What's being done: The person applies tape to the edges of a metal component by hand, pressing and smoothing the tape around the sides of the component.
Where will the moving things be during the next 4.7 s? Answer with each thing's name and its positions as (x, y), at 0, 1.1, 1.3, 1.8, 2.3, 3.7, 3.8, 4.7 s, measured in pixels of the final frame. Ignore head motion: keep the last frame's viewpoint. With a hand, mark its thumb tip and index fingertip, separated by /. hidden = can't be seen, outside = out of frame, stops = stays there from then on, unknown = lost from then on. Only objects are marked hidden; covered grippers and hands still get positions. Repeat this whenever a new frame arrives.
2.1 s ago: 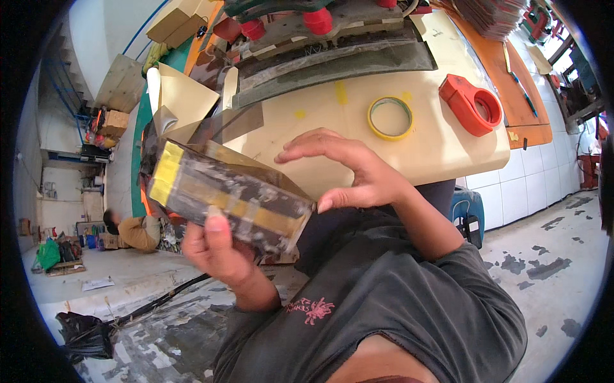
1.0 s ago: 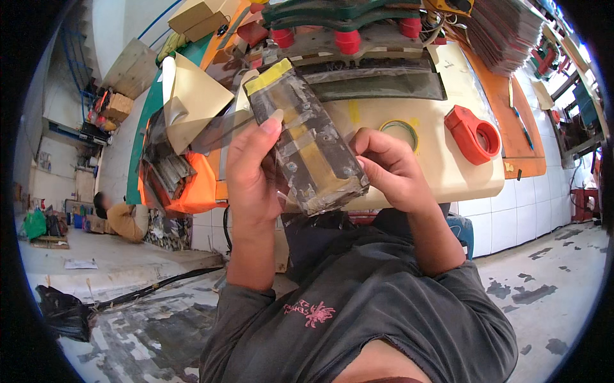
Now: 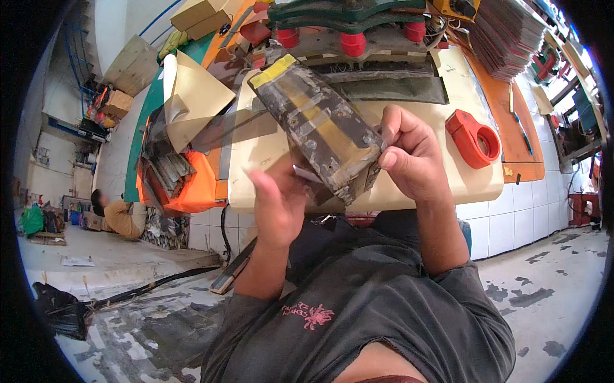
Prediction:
left hand: (254, 164)/(313, 139) (336, 198)/(330, 182) (334, 197)/(334, 181) (334, 187)/(332, 185) (339, 187)/(334, 179) (331, 182)/(324, 190) (331, 180)/(325, 187) (329, 194)/(318, 197)
right hand: (378, 157)/(389, 144) (381, 156)/(372, 145) (379, 156)/(369, 143) (383, 155)/(374, 142) (388, 148)/(385, 142) (395, 178)/(393, 137) (394, 175)/(394, 133) (386, 195)/(387, 146)

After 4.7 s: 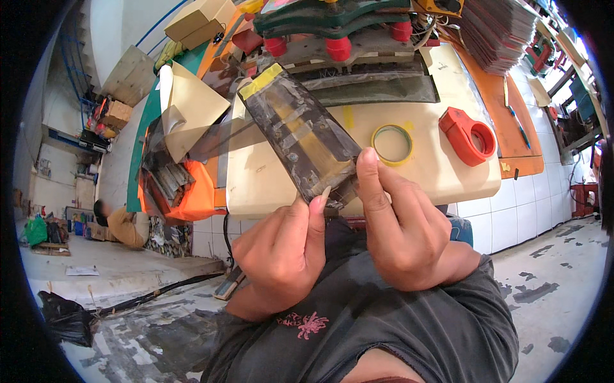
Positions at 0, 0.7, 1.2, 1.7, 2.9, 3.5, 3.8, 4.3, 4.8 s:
left hand: (319, 198)/(308, 201) (308, 192)/(291, 209) (303, 194)/(293, 196) (304, 191)/(291, 209) (297, 188)/(284, 212) (287, 184)/(272, 210) (279, 185)/(266, 211) (281, 183)/(268, 212) (285, 184)/(268, 214)
right hand: (377, 197)/(373, 149) (358, 180)/(365, 147) (357, 178)/(368, 158) (355, 185)/(366, 170) (344, 186)/(361, 171) (333, 187)/(352, 181) (324, 189)/(343, 185) (323, 191)/(343, 187) (321, 193)/(339, 189)

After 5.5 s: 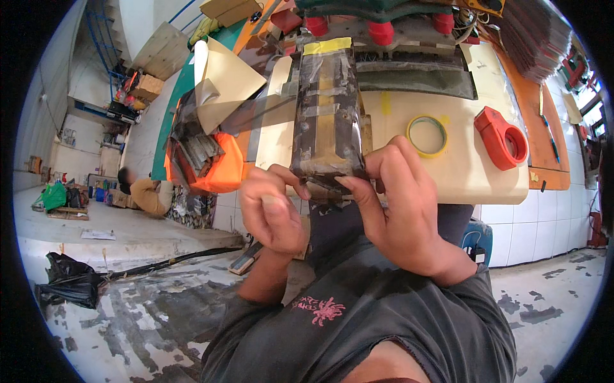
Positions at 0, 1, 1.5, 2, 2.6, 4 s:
dark film-wrapped metal block with yellow tape: (327, 113) (327, 113) (330, 108) (339, 109) stops
left hand: (277, 195)/(286, 193) (314, 181)/(299, 190) (324, 183)/(307, 182) (340, 185)/(322, 167) (358, 194)/(354, 180) (287, 125)/(273, 142)
right hand: (353, 177)/(372, 174) (353, 176)/(370, 172) (364, 171)/(378, 156) (377, 169)/(394, 155) (375, 173)/(397, 156) (378, 169)/(396, 149)

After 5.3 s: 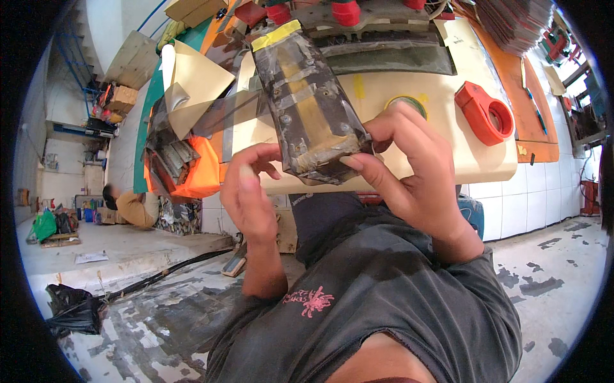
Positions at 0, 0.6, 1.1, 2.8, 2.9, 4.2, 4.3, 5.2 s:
left hand: (254, 166)/(269, 143) (298, 189)/(298, 153) (299, 171)/(288, 167) (287, 162)/(278, 180) (287, 162)/(278, 179) (266, 160)/(272, 162) (266, 155)/(283, 162) (284, 163)/(302, 158)
right hand: (351, 163)/(368, 145) (352, 159)/(371, 128) (353, 156)/(376, 132) (342, 159)/(362, 140) (341, 160)/(361, 140) (334, 169)/(353, 152) (335, 170)/(351, 153) (367, 171)/(369, 157)

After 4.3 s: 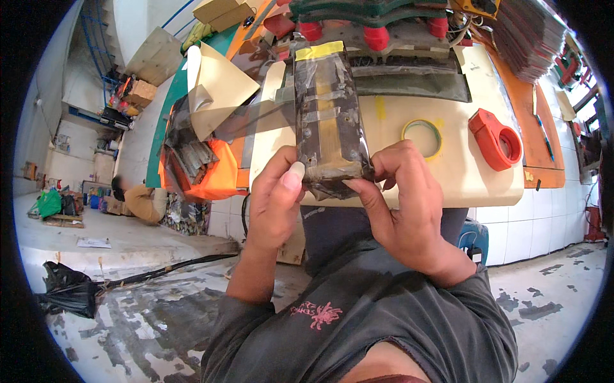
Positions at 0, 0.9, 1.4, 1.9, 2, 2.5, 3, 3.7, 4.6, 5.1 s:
left hand: (293, 164)/(307, 173) (309, 174)/(325, 171) (312, 171)/(328, 172) (315, 177)/(327, 159) (318, 175)/(329, 159) (331, 178)/(339, 170) (321, 176)/(336, 169) (312, 180)/(324, 163) (283, 178)/(327, 156) (312, 187)/(327, 182)
right hand: (356, 184)/(373, 170) (386, 187)/(389, 174) (388, 170)/(391, 173) (371, 166)/(399, 189) (373, 164)/(401, 189) (380, 185)/(392, 184) (377, 186)/(385, 191) (371, 165)/(368, 173) (360, 172)/(378, 168) (354, 177)/(380, 175)

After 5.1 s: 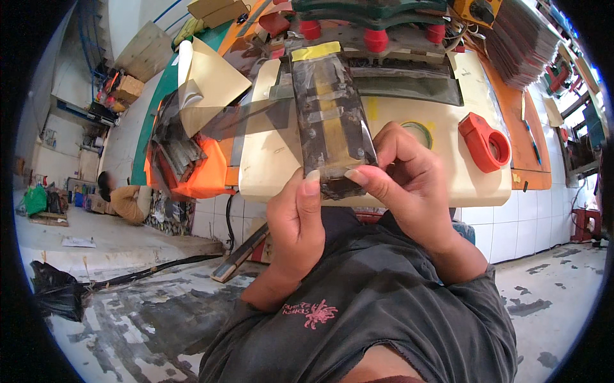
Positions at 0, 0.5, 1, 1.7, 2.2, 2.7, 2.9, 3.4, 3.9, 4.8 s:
left hand: (310, 184)/(324, 180) (283, 180)/(307, 160) (311, 182)/(315, 167) (317, 178)/(333, 168) (292, 178)/(326, 175) (311, 187)/(316, 194) (307, 195)/(319, 176) (316, 192)/(322, 168) (294, 152)/(282, 123) (311, 136)/(305, 125)
right hand: (354, 175)/(379, 173) (368, 171)/(376, 172) (368, 169)/(374, 174) (355, 173)/(372, 171) (368, 182)/(371, 169) (364, 192)/(370, 175) (366, 200)/(365, 181) (373, 191)/(368, 135) (385, 170)/(369, 104) (376, 127)/(358, 109)

